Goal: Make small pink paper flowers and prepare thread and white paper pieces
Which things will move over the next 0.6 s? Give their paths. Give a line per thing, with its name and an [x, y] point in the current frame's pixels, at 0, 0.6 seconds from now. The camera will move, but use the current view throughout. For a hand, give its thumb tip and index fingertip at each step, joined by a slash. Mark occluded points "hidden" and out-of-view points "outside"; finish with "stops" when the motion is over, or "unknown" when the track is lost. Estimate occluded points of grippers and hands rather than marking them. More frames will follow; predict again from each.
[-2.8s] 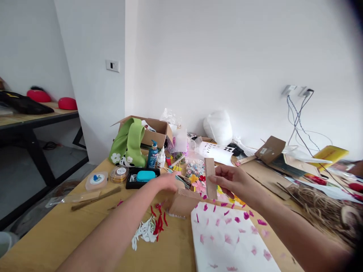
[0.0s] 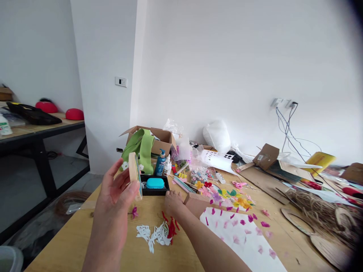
bunch of red paper scraps: [171, 225] [171, 215]
right hand: [165, 207]/[166, 197] [148, 229]/[146, 209]

